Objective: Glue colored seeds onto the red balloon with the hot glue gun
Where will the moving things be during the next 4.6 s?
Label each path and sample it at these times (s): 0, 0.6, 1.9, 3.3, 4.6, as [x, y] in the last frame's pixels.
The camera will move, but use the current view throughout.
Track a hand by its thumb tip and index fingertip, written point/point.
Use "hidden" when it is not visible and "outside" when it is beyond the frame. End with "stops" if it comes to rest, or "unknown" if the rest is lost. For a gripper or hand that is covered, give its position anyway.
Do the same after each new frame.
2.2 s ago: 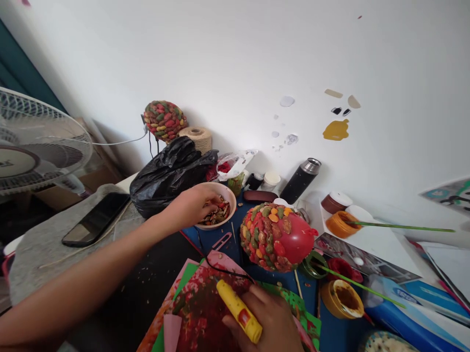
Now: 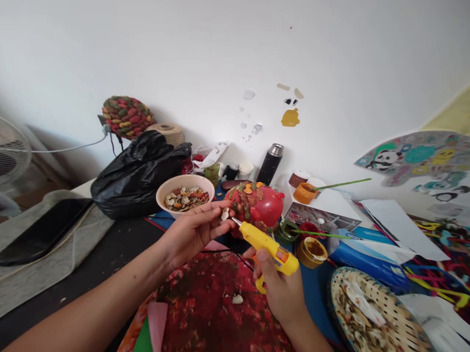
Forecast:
small painted seed: [225, 214] [227, 216] [229, 221] stops
left hand: [226, 212]/[228, 204] [229, 213]/[227, 204] [232, 221]/[228, 212] stops
right hand: [257, 247]/[246, 259] [255, 249]/[244, 257] [256, 246]/[252, 270] stops

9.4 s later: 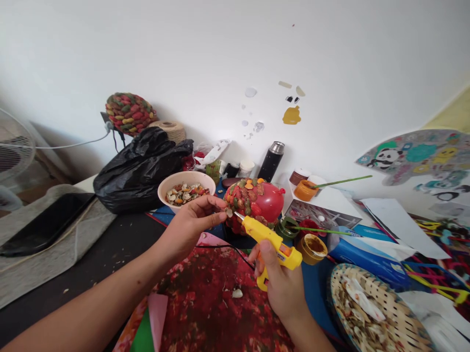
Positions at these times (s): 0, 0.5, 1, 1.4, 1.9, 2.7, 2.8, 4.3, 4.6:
yellow hot glue gun: [271, 243] [283, 237] [299, 234] [299, 233] [297, 233] [293, 234] [293, 234] [285, 239] [281, 240]
small painted seed: [229, 212] [220, 188] [255, 186] hidden hidden hidden hidden hidden hidden
left hand: [232, 215]/[225, 208] [224, 191]/[216, 186] [247, 185]/[253, 186] [247, 184]/[257, 191] [248, 188]/[257, 197] [246, 186]/[259, 190] [248, 186]/[260, 191] [79, 217]/[62, 209] [87, 209]/[68, 203]
right hand: [261, 237]/[250, 262] [280, 231]/[257, 253] [302, 225]/[272, 244] [302, 225]/[269, 242] [298, 225]/[266, 242] [295, 225]/[264, 243] [294, 225]/[264, 242] [279, 232]/[260, 245] [273, 234]/[257, 249]

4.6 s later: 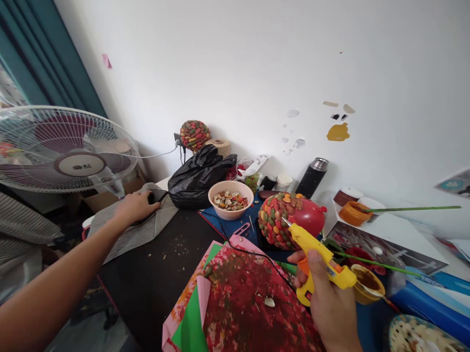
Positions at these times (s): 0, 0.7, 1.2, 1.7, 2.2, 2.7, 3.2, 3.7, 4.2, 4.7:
yellow hot glue gun: [319, 256] [309, 257] [312, 258] [315, 260] [309, 262] [299, 269] [297, 262] [294, 261] [296, 262] [305, 262]
small painted seed: hidden hidden hidden hidden hidden hidden hidden hidden [241, 201] [264, 213]
left hand: [162, 201]/[152, 195] [137, 197]/[135, 196] [214, 234]/[221, 232] [248, 217]/[253, 217] [229, 201]/[231, 203] [227, 191]/[232, 193] [235, 199]/[235, 204] [236, 199]/[235, 204] [244, 200]/[239, 200] [266, 212]/[262, 210]
right hand: [311, 247]/[292, 261] [296, 250]/[283, 265] [300, 252]/[285, 263] [302, 252]/[286, 264] [294, 253]/[284, 271] [283, 261]/[277, 278] [284, 257]/[276, 271] [282, 255]/[281, 276] [284, 255]/[280, 276] [292, 255]/[285, 273]

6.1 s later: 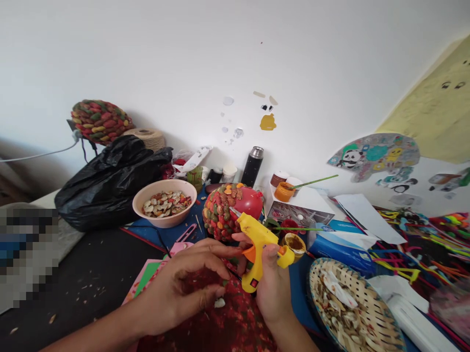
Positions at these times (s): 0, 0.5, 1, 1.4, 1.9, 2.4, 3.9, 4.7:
yellow hot glue gun: [263, 243] [273, 245] [245, 254] [241, 254] stops
small painted seed: hidden [226, 334] [193, 220] [197, 222] [201, 228] stops
left hand: [227, 288]/[231, 286] [225, 341]/[234, 337] [194, 219]/[194, 215] [200, 224]/[197, 220] [206, 230]/[200, 225] stops
right hand: [271, 241]/[232, 246] [283, 244]/[242, 238] [234, 259]/[220, 263] [231, 257]/[227, 273] [229, 257]/[228, 276] [227, 256]/[230, 279] [226, 254]/[230, 280] [227, 252]/[232, 279]

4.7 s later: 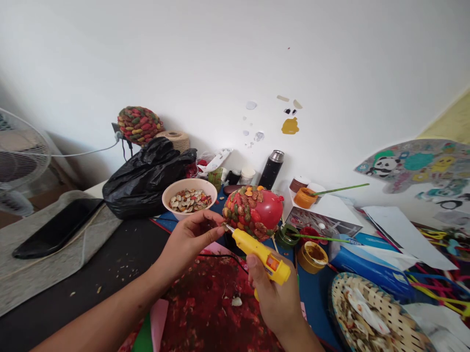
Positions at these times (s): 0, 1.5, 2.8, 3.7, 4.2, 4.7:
yellow hot glue gun: [261, 256] [262, 255] [261, 254] [260, 255] [254, 256] [309, 246]
small painted seed: [225, 228] [224, 227] [223, 223] [223, 222] [220, 220] [210, 194]
left hand: [231, 229]/[224, 225] [230, 229]/[222, 224] [227, 226]/[219, 221] [228, 227]/[220, 221] [223, 222]/[215, 218] [209, 192]/[200, 190]
right hand: [249, 251]/[252, 279] [252, 250]/[254, 281] [250, 250]/[253, 281] [249, 250]/[253, 283] [244, 251]/[247, 282] [317, 238]/[277, 256]

